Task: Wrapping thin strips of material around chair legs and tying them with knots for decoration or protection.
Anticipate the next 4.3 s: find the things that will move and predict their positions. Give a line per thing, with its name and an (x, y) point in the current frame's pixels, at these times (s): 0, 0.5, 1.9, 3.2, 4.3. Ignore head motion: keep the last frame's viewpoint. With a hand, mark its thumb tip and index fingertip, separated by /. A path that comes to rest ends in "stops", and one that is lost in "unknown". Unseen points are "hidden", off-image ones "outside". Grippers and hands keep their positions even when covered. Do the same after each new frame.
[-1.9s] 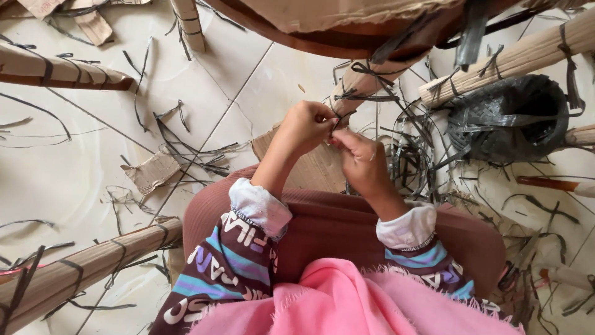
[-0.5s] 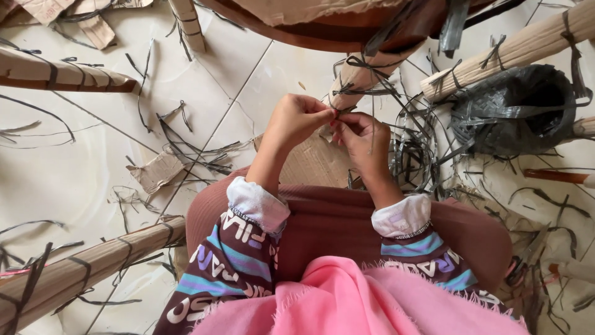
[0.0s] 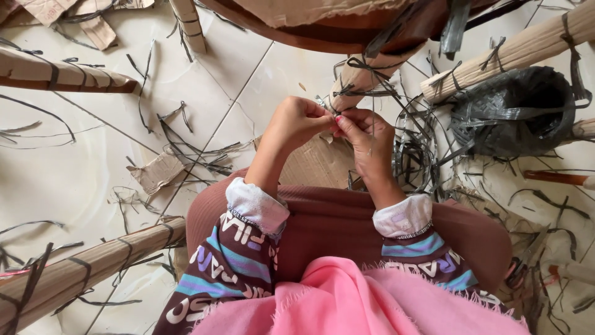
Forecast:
left hand: (335, 123)/(331, 122) (334, 122)/(328, 119) (335, 125)/(334, 121) (332, 123)/(330, 111) (324, 112)/(324, 111)
right hand: (339, 118)/(344, 113) (339, 119)/(352, 115) (344, 120)/(351, 121) (341, 121)/(358, 120) (349, 115)/(374, 117)

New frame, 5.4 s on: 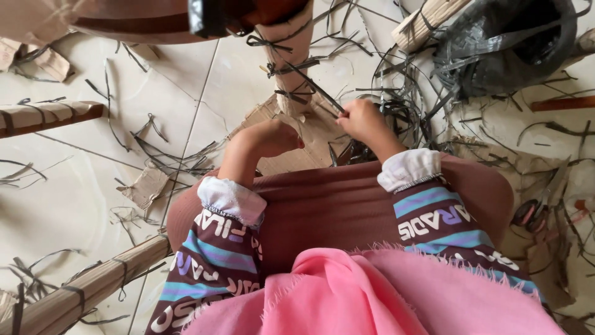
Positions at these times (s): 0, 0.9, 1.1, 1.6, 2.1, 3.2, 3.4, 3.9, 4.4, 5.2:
black plastic strip: hidden (349, 104) (347, 113) (272, 107) (211, 82) stops
black plastic strip: hidden hidden hidden hidden (244, 133) (293, 120) (310, 102) (311, 63) (308, 85) (309, 116)
left hand: (287, 143)/(289, 141) (343, 133)/(349, 120) (334, 123)/(340, 130) (253, 111)/(257, 103) (220, 87)/(197, 61) (266, 119)/(278, 111) (258, 111)/(265, 97) (267, 83)/(271, 40) (287, 96)/(290, 91) (306, 129)/(309, 127)
right hand: (338, 123)/(343, 126) (372, 66)/(365, 70) (378, 64)/(374, 69) (336, 127)/(336, 117) (334, 136)/(332, 127) (327, 127)/(323, 122) (365, 106)/(358, 105) (330, 66)/(329, 67) (319, 81)/(318, 85) (314, 120)/(314, 118)

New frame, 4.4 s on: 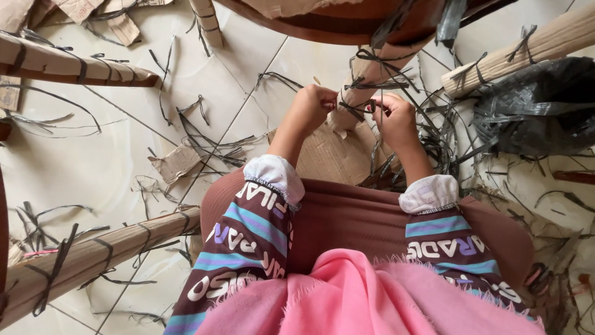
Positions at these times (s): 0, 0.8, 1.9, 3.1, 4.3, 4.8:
black plastic strip: (358, 104) (355, 133) (355, 131) (341, 134) (348, 122) (339, 130)
left hand: (333, 110)/(337, 106) (350, 144)/(353, 143) (349, 134)/(352, 133) (340, 134)/(336, 136) (336, 119)/(334, 123) (342, 123)/(340, 119)
right hand: (372, 103)/(370, 106) (359, 138)/(359, 136) (353, 128)/(356, 126) (344, 136)/(342, 133) (363, 126)/(369, 127) (341, 143)/(337, 141)

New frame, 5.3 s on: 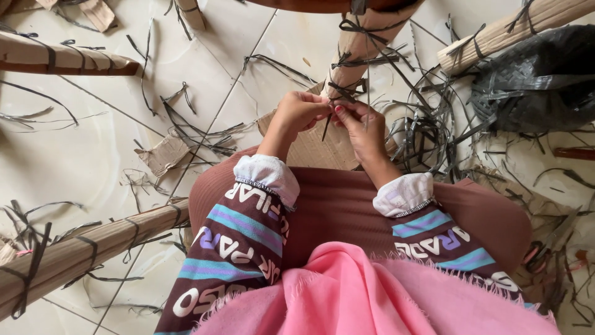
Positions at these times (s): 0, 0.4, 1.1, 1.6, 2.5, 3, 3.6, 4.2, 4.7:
black plastic strip: (329, 117) (329, 115) (330, 110) (332, 112) (346, 103) stops
black plastic strip: hidden hidden hidden hidden (383, 117) (383, 105) (357, 64) (354, 68) (341, 128)
left hand: (333, 107)/(329, 104) (331, 112)/(330, 102) (331, 105)/(328, 101) (329, 106)/(328, 106) (323, 133)/(322, 132) (323, 125)/(321, 126) (311, 79)/(286, 23) (312, 99)/(312, 92) (336, 118)/(331, 113)
right hand: (335, 104)/(338, 101) (331, 104)/(338, 98) (329, 105)/(329, 99) (329, 111)/(334, 100) (384, 122)/(388, 127) (378, 104)/(378, 98) (392, 73)/(375, 71) (366, 84)/(363, 83) (361, 127)/(354, 126)

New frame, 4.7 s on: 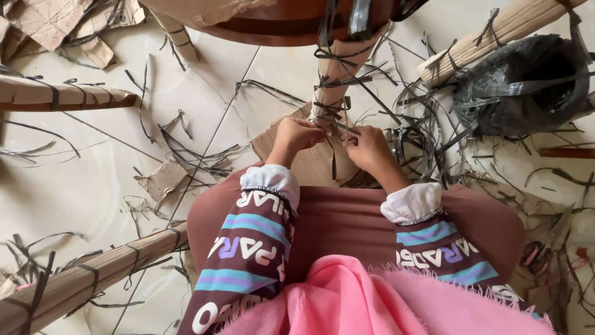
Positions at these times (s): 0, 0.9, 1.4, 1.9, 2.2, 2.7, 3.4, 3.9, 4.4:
black plastic strip: (331, 144) (319, 132) (320, 134) (324, 130) (318, 126) (314, 133) (320, 124) (319, 130) (322, 130)
left hand: (325, 135)/(320, 130) (324, 141)/(320, 141) (324, 145)/(323, 143) (312, 139)/(315, 146) (305, 125)/(310, 133) (294, 114)/(300, 116) (316, 124)/(313, 126) (318, 128)/(312, 123) (323, 131)/(314, 128)
right hand: (349, 141)/(343, 141) (323, 130)/(325, 131) (322, 132)/(322, 137) (338, 128)/(340, 131) (331, 134)/(330, 140) (312, 150)/(314, 155) (328, 131)/(334, 131) (320, 142)/(317, 144) (325, 143)/(323, 149)

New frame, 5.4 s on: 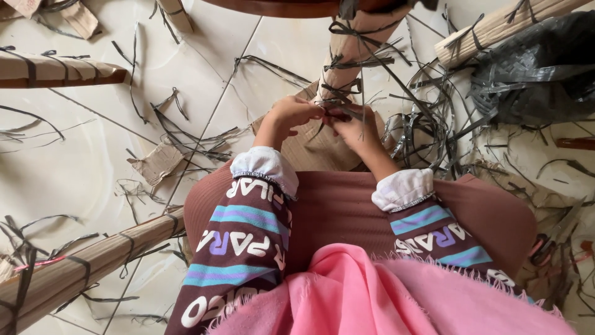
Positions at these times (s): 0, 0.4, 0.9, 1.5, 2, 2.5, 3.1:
black plastic strip: (322, 119) (315, 116) (322, 108) (316, 101) (318, 103) (321, 102) (331, 111)
left hand: (324, 112)/(318, 114) (317, 117)/(315, 117) (322, 117)/(318, 113) (320, 113)/(316, 118) (311, 104)/(308, 109) (308, 109)/(301, 104) (332, 115)/(319, 85)
right hand: (326, 117)/(327, 115) (319, 109)/(326, 108) (324, 110)/(333, 99) (323, 116)/(330, 102) (330, 112)/(342, 105) (352, 121)/(356, 112) (349, 138)/(348, 130)

